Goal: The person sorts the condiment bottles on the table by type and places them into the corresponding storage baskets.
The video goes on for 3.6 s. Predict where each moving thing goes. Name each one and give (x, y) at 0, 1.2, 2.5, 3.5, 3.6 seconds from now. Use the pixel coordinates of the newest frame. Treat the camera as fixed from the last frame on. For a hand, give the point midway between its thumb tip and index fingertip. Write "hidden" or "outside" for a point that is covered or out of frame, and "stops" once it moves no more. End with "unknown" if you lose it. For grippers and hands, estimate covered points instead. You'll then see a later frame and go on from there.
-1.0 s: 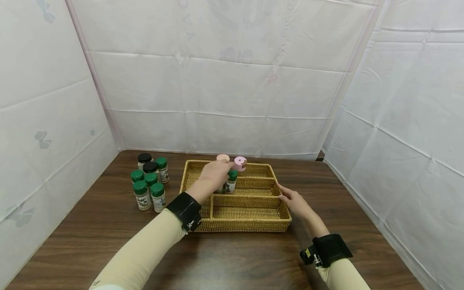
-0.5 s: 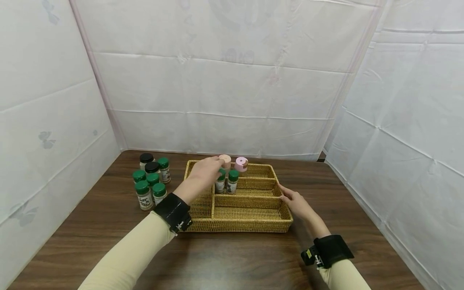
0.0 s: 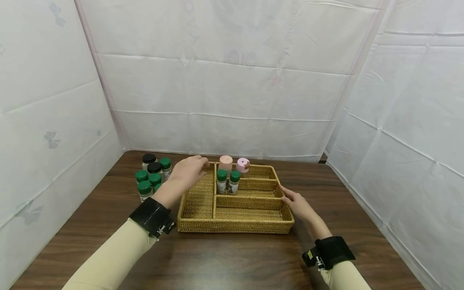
green-capped spice bottle: (163, 197) (163, 197) (169, 192) (198, 170) (205, 170)
left hand: (201, 171) (166, 183) (165, 184) (199, 159) (205, 159)

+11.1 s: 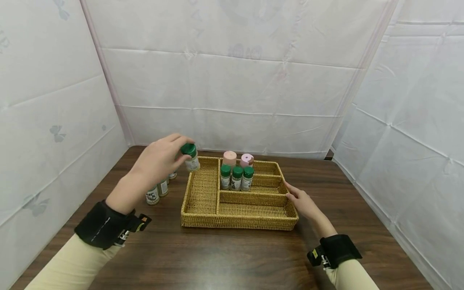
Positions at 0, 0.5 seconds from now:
green-capped spice bottle: (191, 157) (228, 170)
left hand: (186, 150) (226, 163)

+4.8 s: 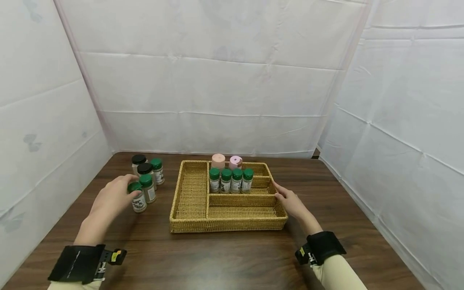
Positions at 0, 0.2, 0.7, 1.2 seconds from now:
green-capped spice bottle: (137, 197) (138, 198) (141, 197) (160, 188)
left hand: (132, 186) (132, 188) (135, 185) (155, 178)

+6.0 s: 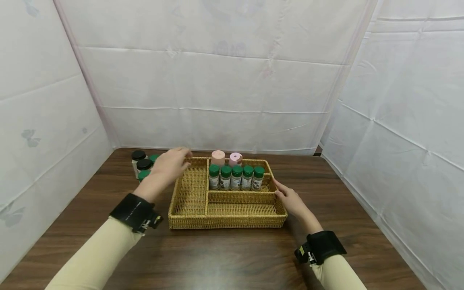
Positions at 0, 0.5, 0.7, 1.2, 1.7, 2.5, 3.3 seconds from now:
green-capped spice bottle: (144, 176) (147, 185) (148, 185) (150, 185) (151, 183) (177, 175) (229, 177)
left hand: (185, 161) (141, 174) (140, 176) (144, 177) (146, 173) (172, 165) (227, 168)

